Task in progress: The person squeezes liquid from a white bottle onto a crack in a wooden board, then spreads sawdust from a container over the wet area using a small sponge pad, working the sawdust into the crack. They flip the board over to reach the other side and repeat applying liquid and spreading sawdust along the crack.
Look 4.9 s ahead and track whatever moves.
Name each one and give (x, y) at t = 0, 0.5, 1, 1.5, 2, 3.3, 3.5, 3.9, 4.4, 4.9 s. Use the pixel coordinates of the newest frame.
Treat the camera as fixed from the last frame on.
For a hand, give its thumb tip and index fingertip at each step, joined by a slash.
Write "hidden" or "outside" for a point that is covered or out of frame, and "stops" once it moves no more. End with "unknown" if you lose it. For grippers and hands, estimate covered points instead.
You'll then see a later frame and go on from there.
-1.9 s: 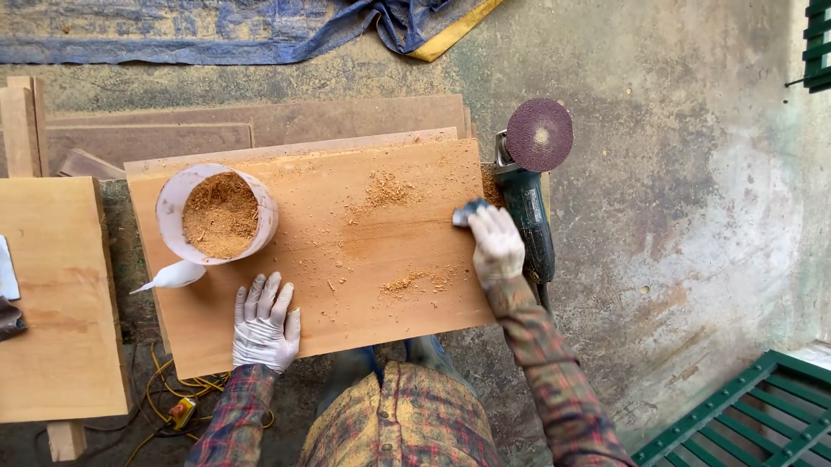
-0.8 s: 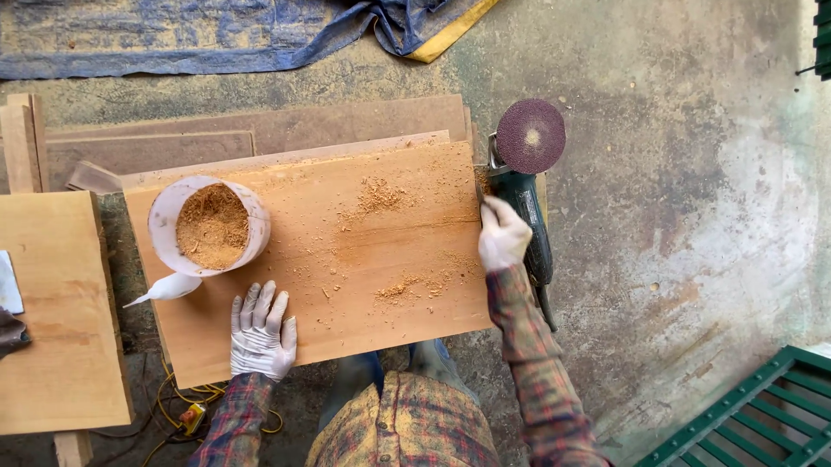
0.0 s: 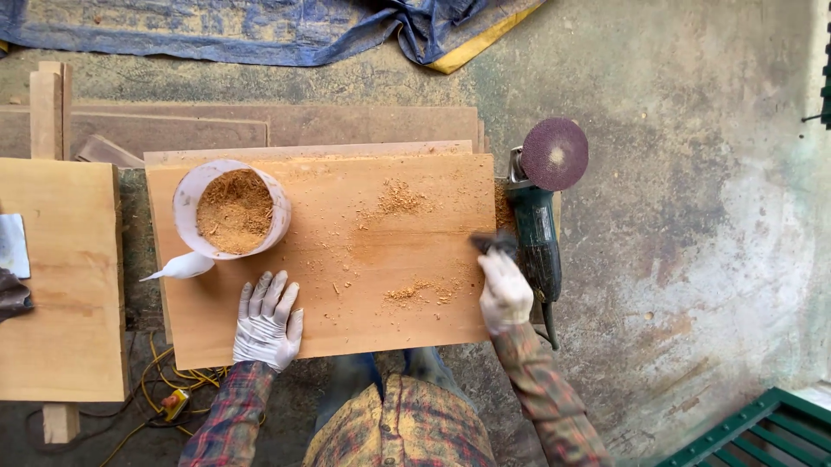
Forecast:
small blue-gray sponge pad: (491, 243) (473, 255) (458, 260) (448, 217) (418, 220) (413, 257) (487, 211) (444, 197) (483, 227) (396, 235)
right hand: (491, 261)/(485, 251) (477, 268)/(480, 244) (467, 275)/(457, 263) (442, 224)/(436, 219) (408, 234)/(399, 227) (423, 255)/(423, 249) (456, 230)/(456, 225) (431, 215)/(422, 208) (449, 250)/(445, 245) (388, 252)/(382, 247)

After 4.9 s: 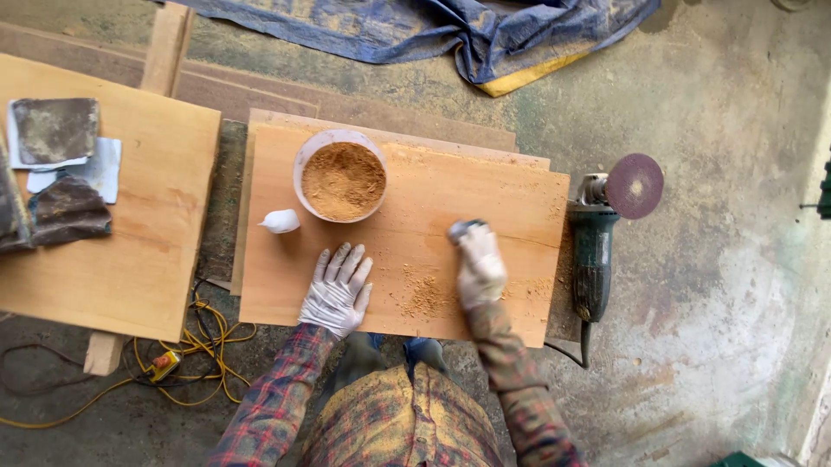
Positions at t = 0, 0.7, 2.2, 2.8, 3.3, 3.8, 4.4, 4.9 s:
small blue-gray sponge pad: (465, 231) (420, 269) stops
white squeeze bottle with nozzle: (280, 222) (280, 216) (487, 242) (486, 240) (479, 236) (481, 234) (482, 235) (492, 236)
left hand: (367, 284)/(367, 255) (353, 284)/(349, 253) (372, 285)/(371, 255) stops
right hand: (463, 245)/(460, 238) (277, 226)/(279, 194) (489, 245)/(486, 231) (481, 235)/(489, 230) (472, 230)/(486, 228) (487, 233)/(488, 225) (478, 233)/(489, 228) (499, 238)/(499, 232)

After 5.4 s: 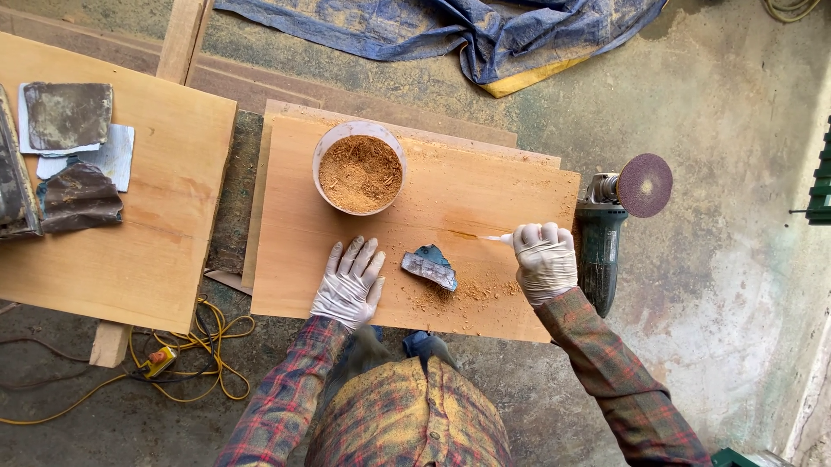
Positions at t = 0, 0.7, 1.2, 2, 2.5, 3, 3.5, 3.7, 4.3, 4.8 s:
white squeeze bottle with nozzle: (517, 240) (543, 248) (528, 235) (519, 231) (532, 235) (551, 240) (568, 246) (575, 247) (580, 248) (592, 252)
right hand: (520, 239)/(524, 238) (544, 246)/(549, 247) (523, 230)/(535, 232) (519, 229)/(525, 229) (529, 231)/(539, 234) (548, 236)/(556, 240) (564, 242)/(574, 245) (570, 242)/(579, 247) (573, 244)/(583, 249) (585, 248)/(596, 252)

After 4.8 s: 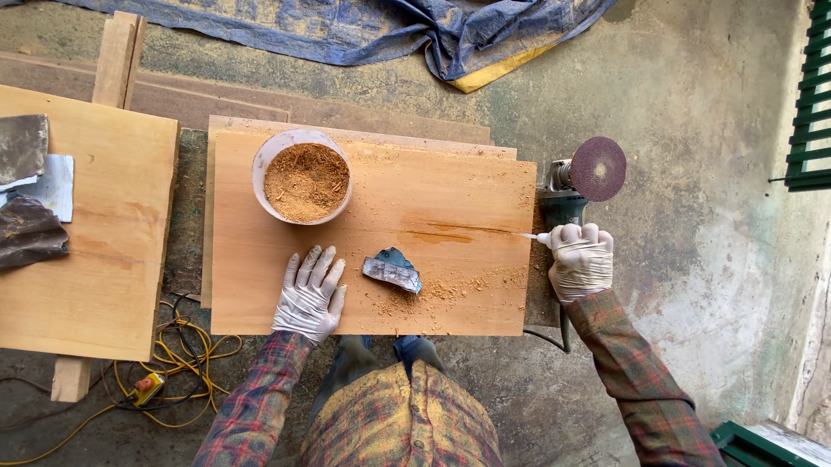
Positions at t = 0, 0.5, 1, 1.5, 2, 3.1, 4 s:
white squeeze bottle with nozzle: (553, 239) (566, 242) (562, 241) (513, 232) (500, 225) (517, 229) (504, 242)
right hand: (545, 235)/(557, 238) (560, 235)/(571, 244) (558, 235)/(570, 244) (515, 229)/(521, 232) (496, 222)/(504, 225) (511, 224)/(523, 230) (499, 247)/(505, 234)

